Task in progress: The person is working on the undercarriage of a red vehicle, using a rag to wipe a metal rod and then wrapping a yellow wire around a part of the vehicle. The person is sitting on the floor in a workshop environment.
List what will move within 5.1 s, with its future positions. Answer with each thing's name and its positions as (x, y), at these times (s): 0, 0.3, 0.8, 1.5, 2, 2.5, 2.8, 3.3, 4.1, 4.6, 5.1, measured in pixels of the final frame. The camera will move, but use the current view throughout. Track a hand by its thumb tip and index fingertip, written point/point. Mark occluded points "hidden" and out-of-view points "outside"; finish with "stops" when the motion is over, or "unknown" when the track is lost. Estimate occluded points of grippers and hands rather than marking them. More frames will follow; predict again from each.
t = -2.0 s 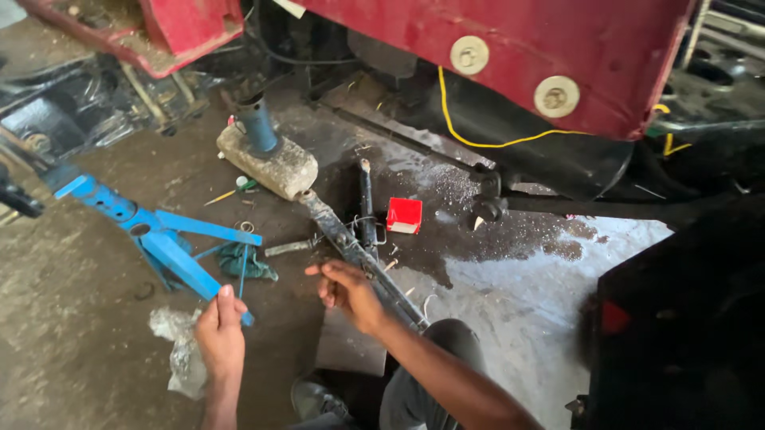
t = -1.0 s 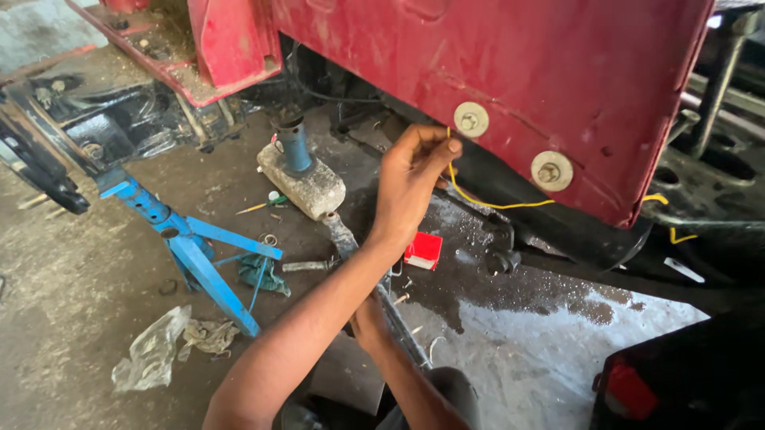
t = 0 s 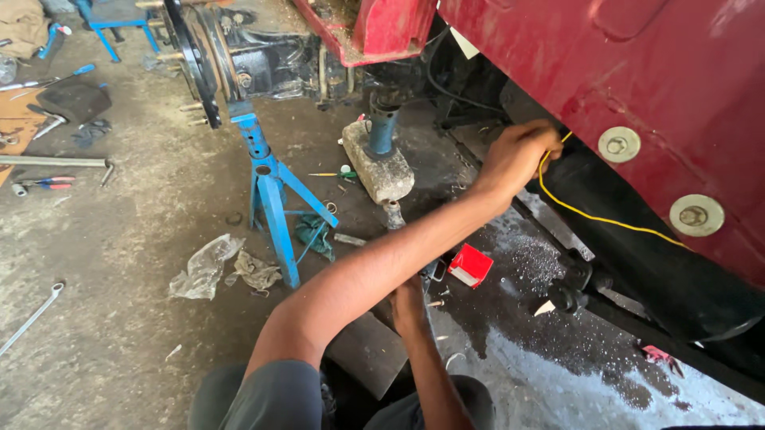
dark wooden block: (368, 354) (368, 354) (362, 347) (330, 332) outside outside outside outside hidden hidden hidden
light grey wiping rag: hidden hidden hidden hidden hidden hidden hidden outside (244, 363) (340, 293) (420, 306)
left hand: (556, 139)/(558, 154) (517, 185)/(521, 187) (331, 321)/(323, 317) (286, 287)/(280, 303) outside outside outside outside (231, 382)/(241, 349) (344, 294)/(349, 265) (413, 315)/(425, 272)
right hand: (396, 265)/(391, 260) (402, 269)/(394, 271) (389, 315)/(397, 315) (343, 288)/(366, 295) outside/(27, 358) outside outside outside (253, 394)/(275, 350) (315, 334)/(345, 281) (461, 256)/(439, 237)

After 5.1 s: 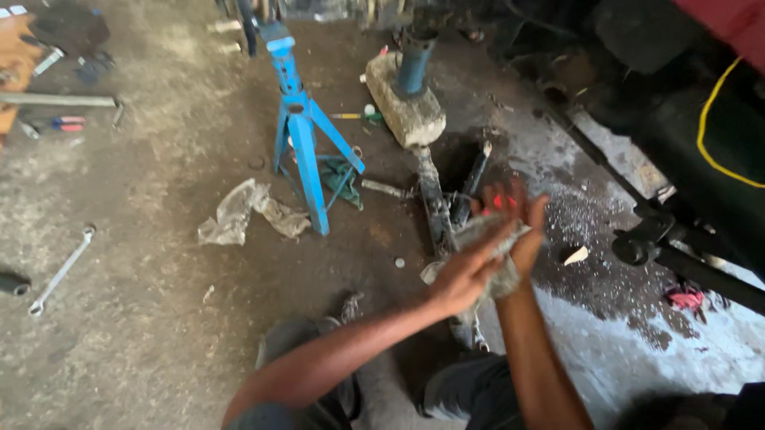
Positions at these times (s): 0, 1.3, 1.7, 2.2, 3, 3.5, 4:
light grey wiping rag: (493, 248) (491, 233) (480, 201) (437, 212) (441, 214) (477, 234) (452, 207)
left hand: (486, 258)/(505, 213) (491, 237)/(488, 203) (463, 208)/(467, 194) (441, 194)/(452, 190) (453, 210)/(454, 196) (477, 257)/(485, 244) (471, 239)/(478, 232)
right hand: (545, 197)/(510, 177) (538, 195)/(508, 172) (493, 210)/(488, 174) (494, 214)/(471, 175) (518, 220)/(469, 181) (534, 187)/(530, 167) (508, 193)/(498, 171)

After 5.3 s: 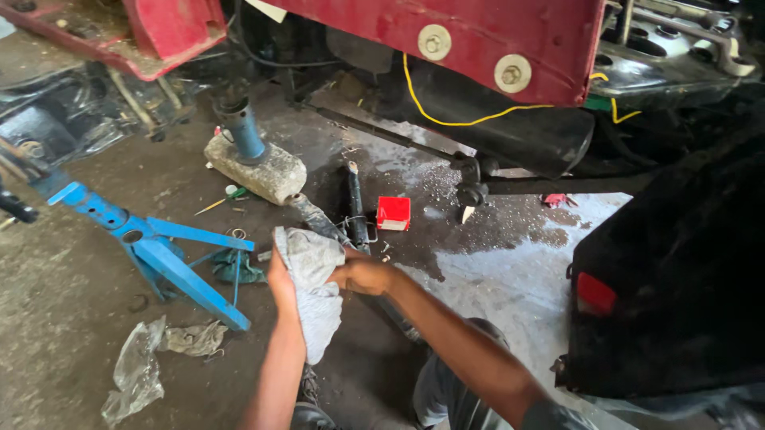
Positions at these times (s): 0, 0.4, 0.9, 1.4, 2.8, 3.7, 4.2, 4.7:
light grey wiping rag: (312, 284) (330, 249) (324, 276) (318, 282) (311, 227) hidden hidden hidden
left hand: (275, 241)/(295, 236) (318, 247)/(312, 236) (289, 238)/(311, 234) (283, 237)/(309, 231) (307, 234)/(309, 218) unknown
right hand: (323, 277)/(306, 257) (334, 236)/(305, 229) (310, 276)/(303, 254) (334, 276)/(318, 263) (375, 187)/(340, 184) unknown

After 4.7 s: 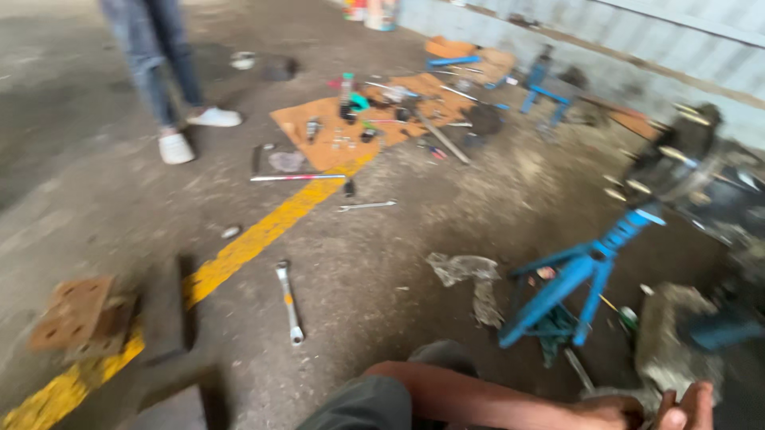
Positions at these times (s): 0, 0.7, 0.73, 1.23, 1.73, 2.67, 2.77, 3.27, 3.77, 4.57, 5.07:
light grey wiping rag: hidden outside outside outside outside outside (463, 422) (491, 402) outside (471, 394) outside
left hand: outside/(667, 427) outside outside outside (662, 389)/outside (657, 418)/(649, 418) (627, 429)/(627, 420) outside outside outside outside
right hand: (704, 405)/(727, 397) outside outside outside outside outside outside outside/(477, 420) outside outside outside

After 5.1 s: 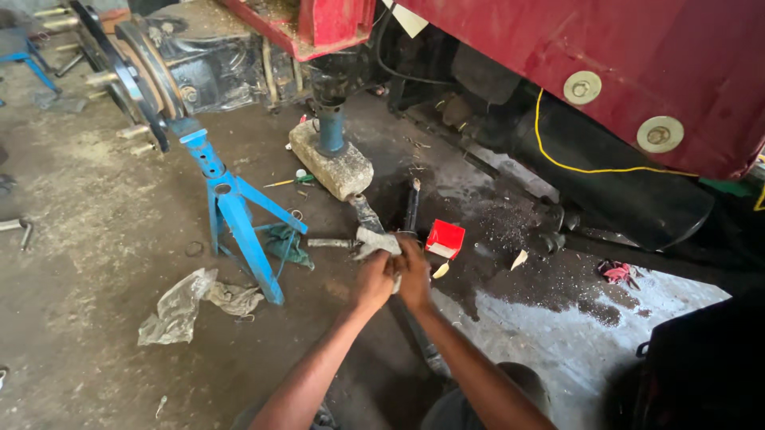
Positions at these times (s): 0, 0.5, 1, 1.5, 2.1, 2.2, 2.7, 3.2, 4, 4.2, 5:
light grey wiping rag: (379, 246) (378, 258) (392, 323) (450, 248) (442, 257) (441, 257) (412, 273) (409, 299) (417, 301) (413, 300) (406, 306)
left hand: (391, 263)/(391, 252) (362, 246)/(374, 236) (402, 252)/(390, 218) (470, 122)/(469, 117) (460, 128)/(463, 135) (449, 147)/(451, 155) (388, 241)/(391, 232) (398, 261)/(395, 251) (398, 251)/(398, 242) (401, 251)/(400, 244) (400, 259)/(392, 251)
right hand: (394, 253)/(391, 235) (383, 283)/(381, 256) (394, 271)/(394, 253) (481, 220)/(472, 214) (473, 223)/(463, 217) (472, 222)/(462, 216) (415, 242)/(414, 236) (402, 259)/(404, 258) (407, 247)/(408, 256) (405, 246)/(406, 254) (400, 259)/(400, 261)

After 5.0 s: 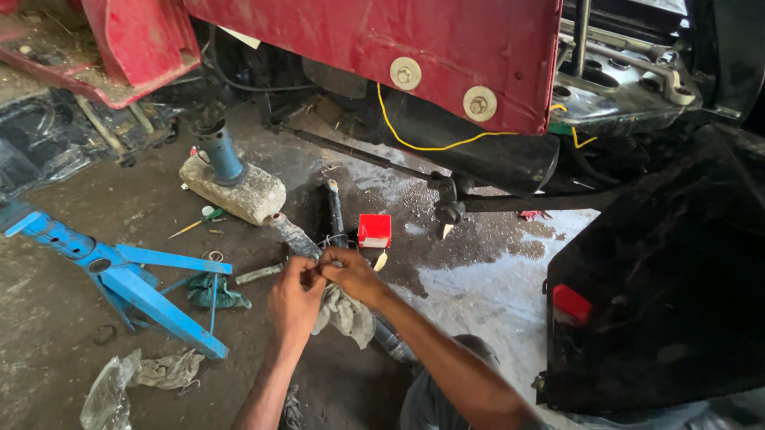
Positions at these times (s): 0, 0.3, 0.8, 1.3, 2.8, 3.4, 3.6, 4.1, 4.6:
left hand: (321, 272)/(310, 267) (306, 269)/(299, 263) (305, 270)/(300, 265) (317, 276)/(306, 264) (317, 280)/(305, 263) (247, 267)/(242, 265) (251, 269)/(259, 270) (305, 268)/(302, 262) (304, 273)/(301, 267)
right hand: (323, 271)/(324, 272) (322, 270)/(323, 274) (321, 266)/(319, 261) (326, 268)/(321, 265) (328, 262)/(320, 261) (337, 267)/(331, 267) (338, 259)/(332, 263) (324, 261)/(324, 257) (318, 269)/(318, 267)

